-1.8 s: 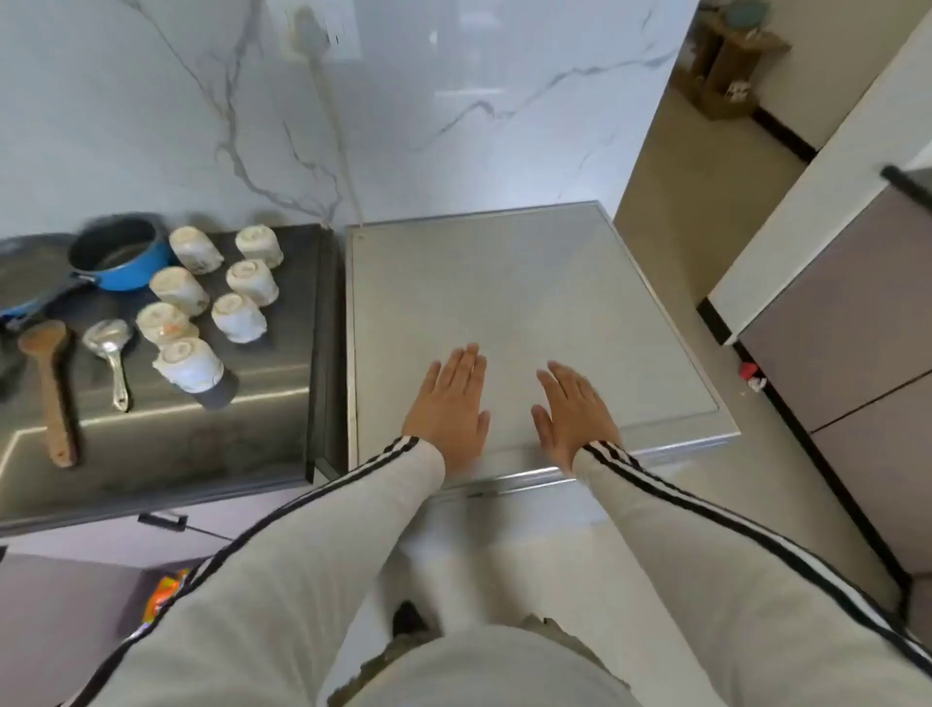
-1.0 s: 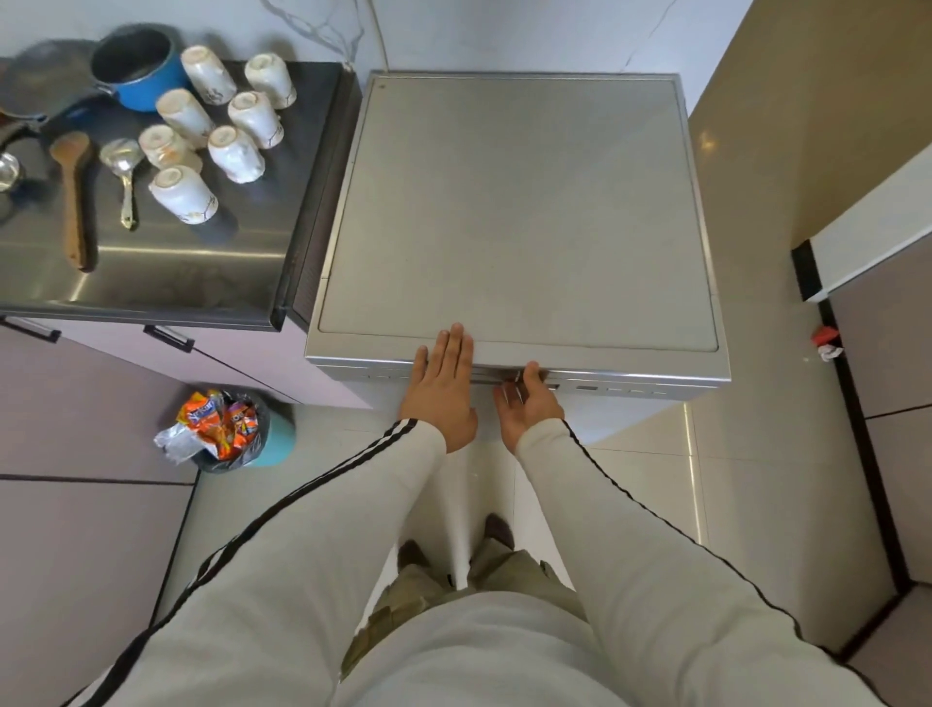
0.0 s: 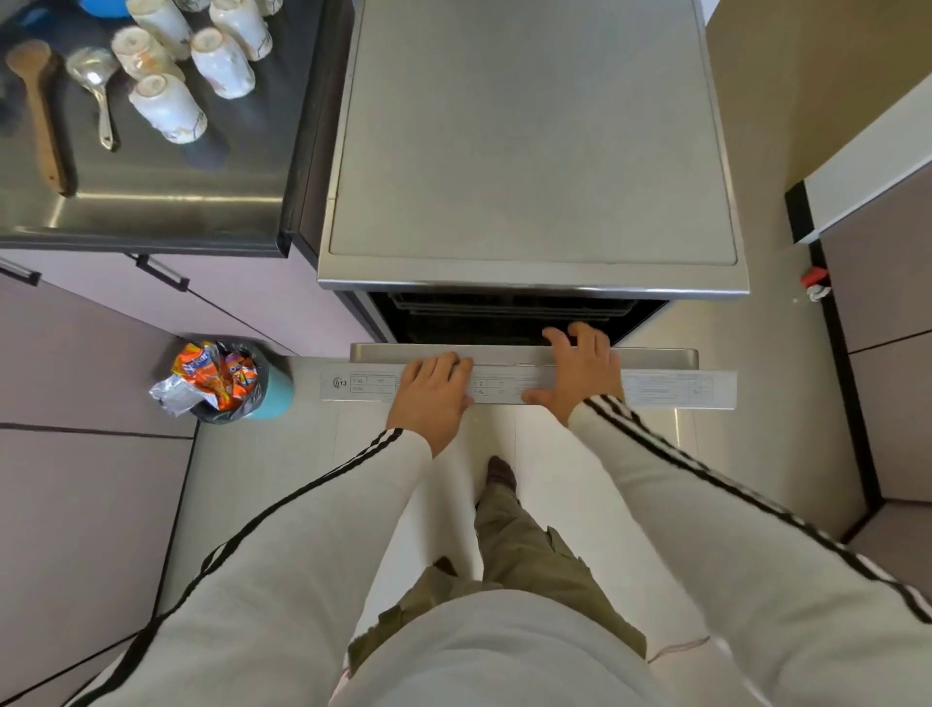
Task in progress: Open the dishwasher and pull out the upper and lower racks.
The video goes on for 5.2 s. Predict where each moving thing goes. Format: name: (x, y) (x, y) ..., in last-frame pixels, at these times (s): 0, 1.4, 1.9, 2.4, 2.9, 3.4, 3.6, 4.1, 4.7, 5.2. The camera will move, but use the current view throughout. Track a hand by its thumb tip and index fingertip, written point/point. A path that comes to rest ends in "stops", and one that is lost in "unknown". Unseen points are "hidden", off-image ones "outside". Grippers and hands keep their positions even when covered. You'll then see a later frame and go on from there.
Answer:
dishwasher door: (524, 382) (504, 497) (497, 508) (496, 496) stops
upper wire dishwasher rack: hidden hidden hidden hidden hidden (496, 322) (496, 322) (506, 300) (509, 311) (509, 358)
left hand: (470, 396)/(467, 363) (466, 600)/(456, 537) (461, 627)/(455, 570) (458, 613)/(456, 562) (467, 603)/(457, 561) (459, 479)/(450, 434) (457, 413)/(452, 365) (464, 355)/(455, 303) (465, 402)/(452, 350) (461, 506)/(447, 448)
right hand: (524, 394)/(551, 336) (508, 603)/(505, 541) (499, 616)/(497, 566) (496, 590)/(493, 559) (493, 602)/(497, 568) (483, 466)/(491, 423) (504, 399)/(506, 353) (512, 350)/(522, 303) (515, 402)/(523, 352) (521, 503)/(524, 449)

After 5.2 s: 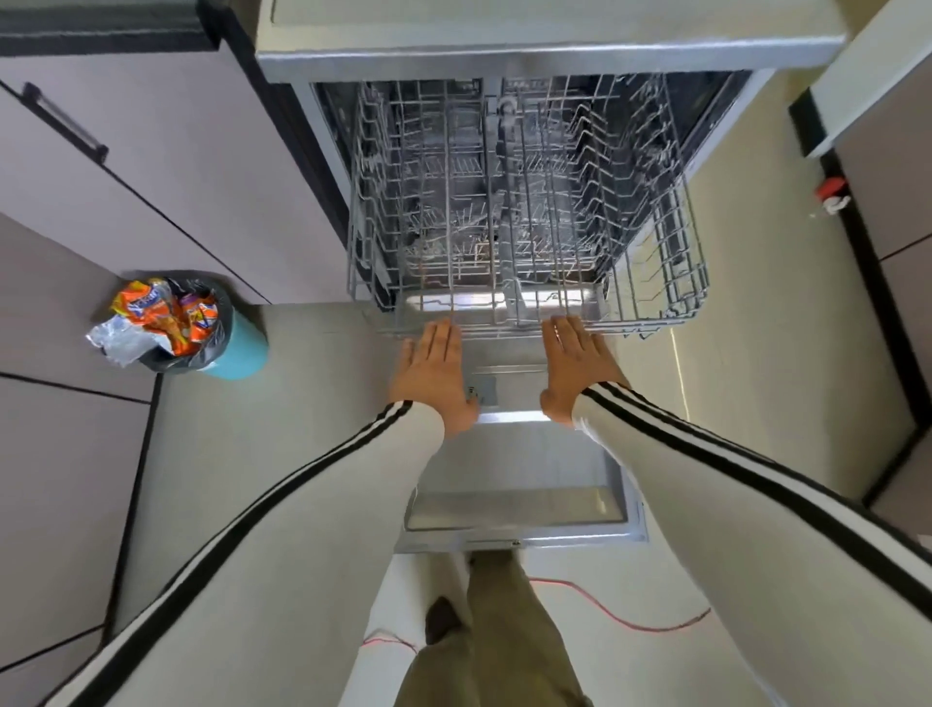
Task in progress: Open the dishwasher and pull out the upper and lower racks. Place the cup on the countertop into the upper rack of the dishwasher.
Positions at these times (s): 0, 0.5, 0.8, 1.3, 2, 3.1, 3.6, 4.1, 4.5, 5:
upper wire dishwasher rack: (521, 211) (530, 267) (531, 292) (530, 325) stops
white cup: hidden hidden hidden hidden outside outside outside outside (253, 185) (406, 316)
white cup: hidden hidden hidden hidden hidden outside outside outside (199, 178) (405, 364)
left hand: (475, 393)/(452, 321) (480, 498)/(457, 416) (475, 542)/(452, 455) (441, 531)/(409, 444) (180, 360)/(152, 296) outside outside outside (180, 186)/(232, 113) (374, 323)/(417, 276)
right hand: (552, 384)/(551, 316) (563, 486)/(561, 411) (561, 529)/(562, 450) (514, 503)/(522, 429) (277, 359)/(297, 294) outside outside outside (236, 246)/(308, 207) (384, 397)/(444, 371)

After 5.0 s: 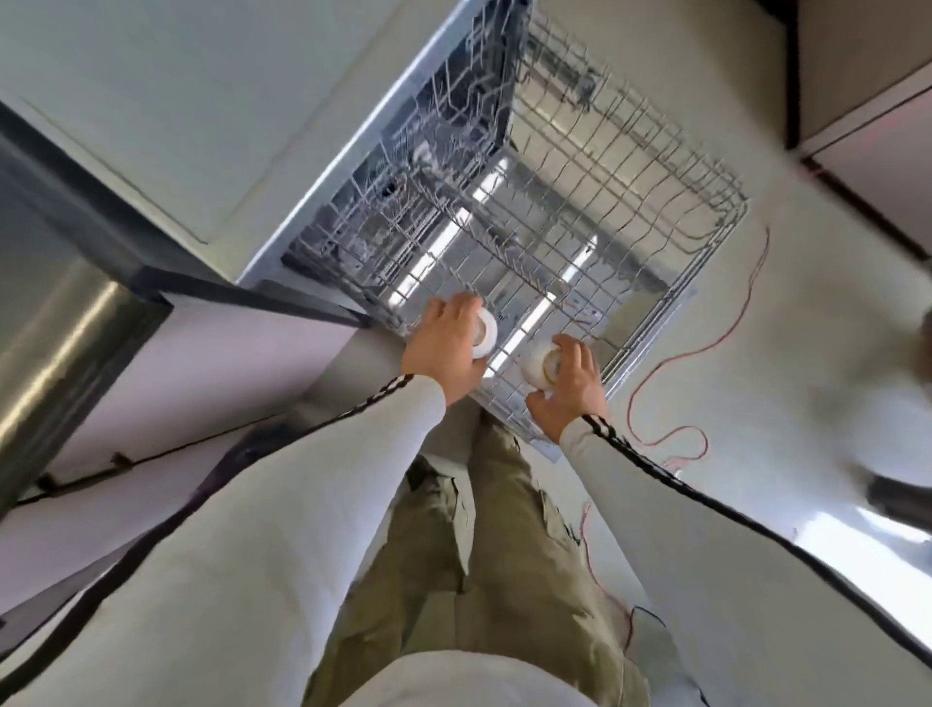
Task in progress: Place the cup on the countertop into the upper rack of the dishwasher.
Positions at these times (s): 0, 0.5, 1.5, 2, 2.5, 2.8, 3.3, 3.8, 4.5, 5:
white cup: (478, 331) (472, 342) (473, 341) (462, 347) (462, 347) (462, 347) (462, 347) (462, 347) (462, 347) hidden
white cup: (543, 366) (516, 385) (515, 391) (534, 389) stops
stained white cup: outside outside outside outside outside outside outside outside (413, 276) (412, 279)
white cup: outside outside outside outside outside outside outside outside (475, 281) (437, 292)
left hand: (482, 361)/(474, 302) (462, 353)/(464, 312) (477, 347)/(454, 315) (262, 244)/(239, 178) outside outside outside outside (398, 304)/(416, 262) (403, 294)/(414, 259)
right hand: (536, 395)/(552, 341) (520, 399)/(528, 353) (537, 379)/(518, 328) (278, 227)/(256, 170) outside outside outside outside (460, 315)/(502, 244) (435, 327)/(434, 274)

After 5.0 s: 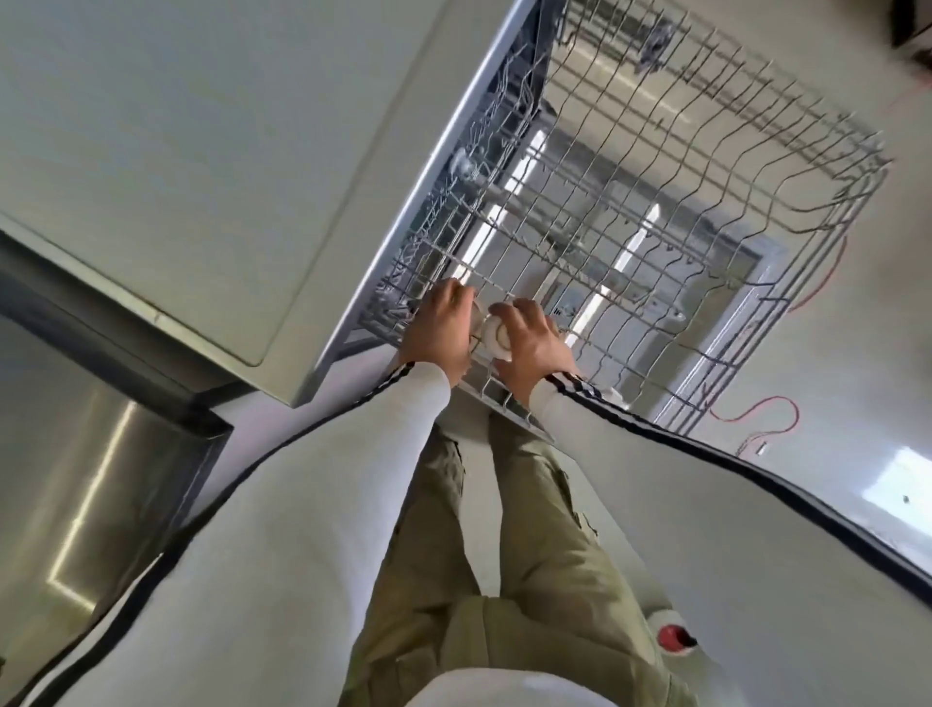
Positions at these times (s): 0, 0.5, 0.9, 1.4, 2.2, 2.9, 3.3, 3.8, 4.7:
white cup: hidden hidden hidden (565, 387) (571, 394) (573, 401) stops
stained white cup: (469, 316) (466, 315) (456, 314) (446, 324) (469, 321) (485, 340) (493, 351) stops
white cup: (502, 335) (489, 350) (527, 376) stops
left hand: (461, 336)/(469, 295) (453, 333)/(455, 293) (456, 348)/(460, 301) (490, 351)/(495, 331) (455, 321)/(457, 305) (489, 375)/(488, 334) (321, 416)/(315, 357) outside outside
right hand: (502, 369)/(494, 310) (501, 374)/(481, 324) (509, 377)/(531, 350) (545, 393)/(566, 361) (579, 381)/(586, 363) (528, 374)/(529, 326) (325, 366)/(328, 321) outside outside

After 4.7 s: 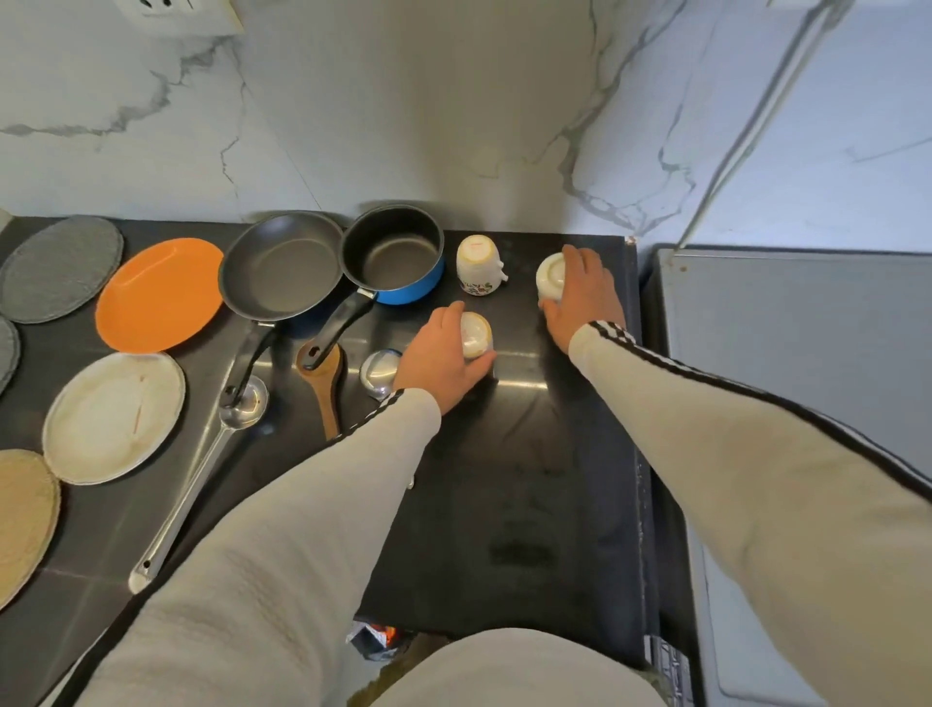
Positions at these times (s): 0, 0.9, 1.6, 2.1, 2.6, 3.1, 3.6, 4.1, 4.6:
white cup: (472, 335) outside outside outside outside stops
white cup: (553, 278) outside outside outside (740, 671) (691, 653) stops
left hand: (492, 351)/(458, 298) outside outside outside outside/(707, 657) outside/(686, 674) outside outside/(627, 666) (450, 459)/(441, 400)
right hand: (544, 300)/(570, 248) outside outside outside (728, 695)/(766, 664) (691, 678)/(718, 639) outside outside/(655, 705) (481, 442)/(492, 399)

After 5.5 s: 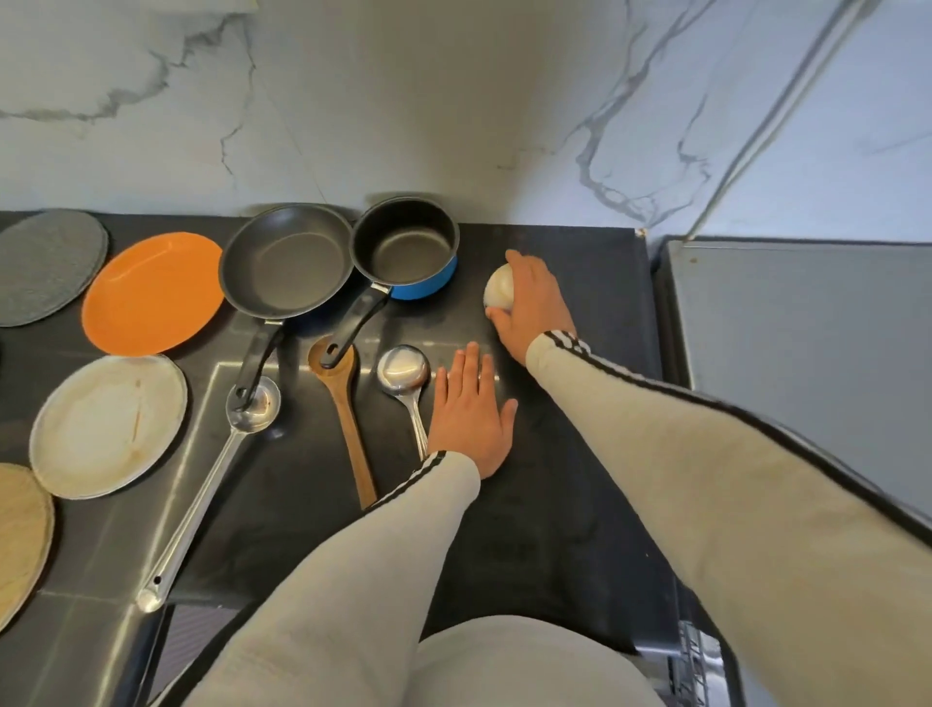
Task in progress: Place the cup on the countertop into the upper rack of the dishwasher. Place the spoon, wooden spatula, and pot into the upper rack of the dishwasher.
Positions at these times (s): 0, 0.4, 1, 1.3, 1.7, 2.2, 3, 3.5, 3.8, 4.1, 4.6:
white patterned cup: (501, 290) (602, 492) outside outside outside outside outside hidden hidden hidden hidden
wooden spatula: (347, 415) (347, 415) (347, 415) (347, 415) (347, 415) (347, 415) (347, 415) (347, 415) (347, 415) (352, 404) (368, 432)
short steel serving spoon: (409, 391) (409, 391) (409, 391) (409, 391) (409, 391) (409, 391) (409, 391) (409, 391) (409, 391) (407, 374) (431, 412)
left hand: (511, 395)/(484, 351) (569, 560)/(553, 490) outside outside outside outside outside (479, 675)/(466, 602) (435, 529)/(405, 478) (369, 449)/(343, 452) (366, 504)/(356, 506)
right hand: (491, 307)/(511, 252) (584, 498)/(626, 447) outside outside outside outside outside (536, 675)/(547, 616) (451, 503)/(463, 469) (385, 432)/(415, 413) (433, 478)/(447, 466)

